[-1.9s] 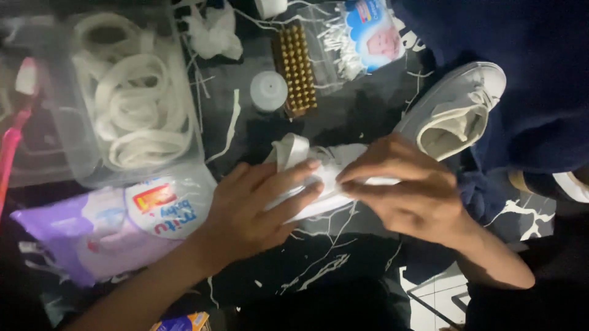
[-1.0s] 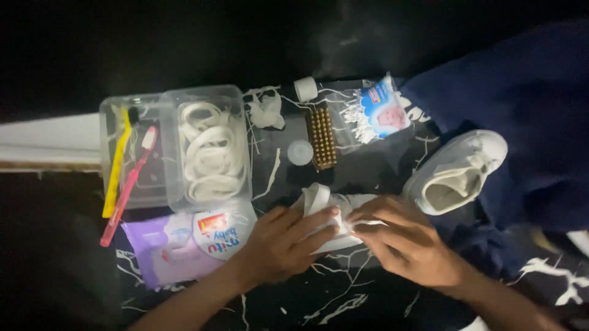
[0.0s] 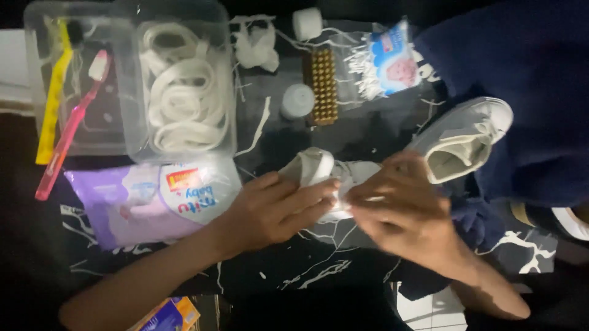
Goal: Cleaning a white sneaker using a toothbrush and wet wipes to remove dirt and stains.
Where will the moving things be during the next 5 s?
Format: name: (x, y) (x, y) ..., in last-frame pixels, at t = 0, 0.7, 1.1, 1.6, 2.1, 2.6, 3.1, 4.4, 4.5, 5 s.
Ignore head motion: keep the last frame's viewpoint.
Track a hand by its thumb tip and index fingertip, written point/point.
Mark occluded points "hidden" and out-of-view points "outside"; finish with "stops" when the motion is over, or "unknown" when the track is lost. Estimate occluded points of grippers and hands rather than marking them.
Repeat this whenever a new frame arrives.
folded white wet wipe: (366, 200) (365, 189) (365, 201) (400, 195) (378, 193) (359, 192) (365, 191) (341, 184) (341, 185) (365, 203)
left hand: (319, 206)/(329, 200) (319, 200)/(326, 198) (321, 199)/(324, 201) (317, 195)/(325, 196) (320, 198)/(328, 199) (324, 200)/(327, 200) (321, 197)/(329, 196) (324, 192)/(325, 190) stops
right hand: (351, 199)/(355, 206) (352, 203)/(348, 206) (346, 198)/(351, 210) (386, 202)/(400, 190) (360, 219)/(351, 205) (355, 216)/(351, 193) (353, 204)/(349, 192) (341, 208)/(343, 188) (342, 205)/(342, 189) (340, 223)/(340, 206)

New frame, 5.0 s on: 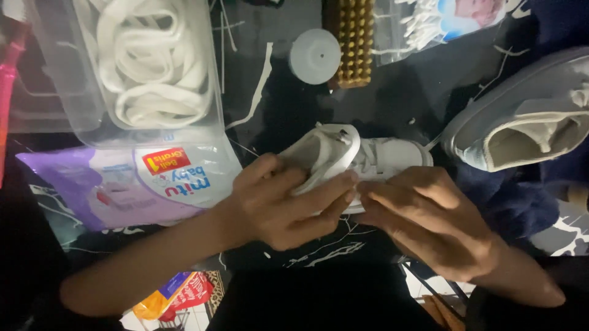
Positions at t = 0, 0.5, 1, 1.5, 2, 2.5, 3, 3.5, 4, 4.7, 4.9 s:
small white strap sneaker: (350, 167) (352, 174) (349, 173) (349, 178) (352, 180) (348, 180) (350, 187) (349, 188) stops
folded white wet wipe: (395, 207) (431, 240) (395, 205) (434, 237) (455, 214) (435, 204) (401, 244) (405, 218) (409, 212) (379, 226) (401, 244)
left hand: (344, 194)/(339, 195) (346, 201)/(342, 204) (345, 205)/(342, 203) (350, 194)/(373, 195) (346, 196)/(362, 200) (347, 200)/(354, 200) (344, 222)/(351, 209) (357, 214)/(349, 214) (346, 213)/(349, 216) (349, 225)/(352, 220) (353, 217)/(346, 217)
right hand: (358, 221)/(361, 204) (533, 277)/(433, 217) (383, 205)/(379, 204) (384, 226)/(396, 216) (413, 203)/(418, 197) (399, 199)/(391, 196) (370, 214)/(379, 219) (385, 221)/(383, 214) (413, 175)/(377, 214) (371, 227)/(381, 224) (368, 228)/(374, 219)

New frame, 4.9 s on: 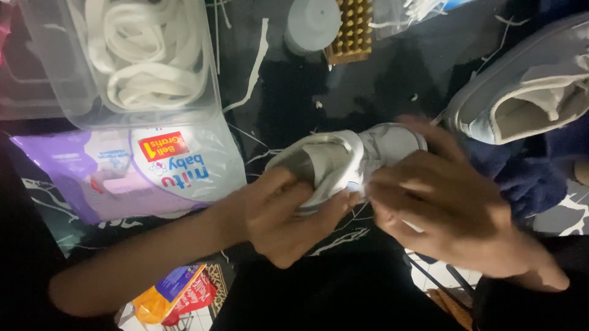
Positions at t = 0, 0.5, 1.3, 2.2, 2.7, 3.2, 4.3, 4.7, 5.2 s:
small white strap sneaker: (348, 169) (350, 167) (348, 160) (348, 160) (349, 165) (346, 164) (343, 155) (350, 152) (331, 158)
folded white wet wipe: (403, 221) (409, 217) (416, 227) (406, 208) (401, 219) (404, 212) (412, 193) (433, 170) (401, 164)
left hand: (353, 195)/(346, 194) (339, 198)/(344, 194) (332, 192)/(345, 186) (338, 191)/(342, 186) (343, 195)/(342, 188) (344, 197)/(340, 194) (334, 211)/(341, 194) (357, 225)/(365, 182) (354, 246)/(345, 156)
right hand: (369, 207)/(374, 196) (373, 214)/(372, 200) (371, 206)/(381, 207) (365, 203)/(373, 189) (361, 208)/(368, 193) (366, 202)/(374, 196) (377, 149)/(359, 145) (387, 153)/(394, 156) (362, 155)/(371, 149)

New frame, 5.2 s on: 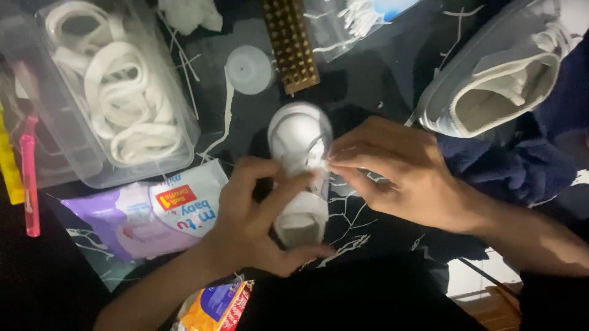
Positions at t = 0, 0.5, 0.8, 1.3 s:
folded white wet wipe: (364, 173) (349, 172) (332, 161) (333, 167)
left hand: (335, 255)/(310, 174) (297, 237)/(307, 182) (297, 239)/(305, 184) (306, 247)/(307, 187)
right hand: (328, 169)/(332, 164) (332, 169)/(326, 164) (325, 182)/(333, 183) (330, 180)/(331, 177)

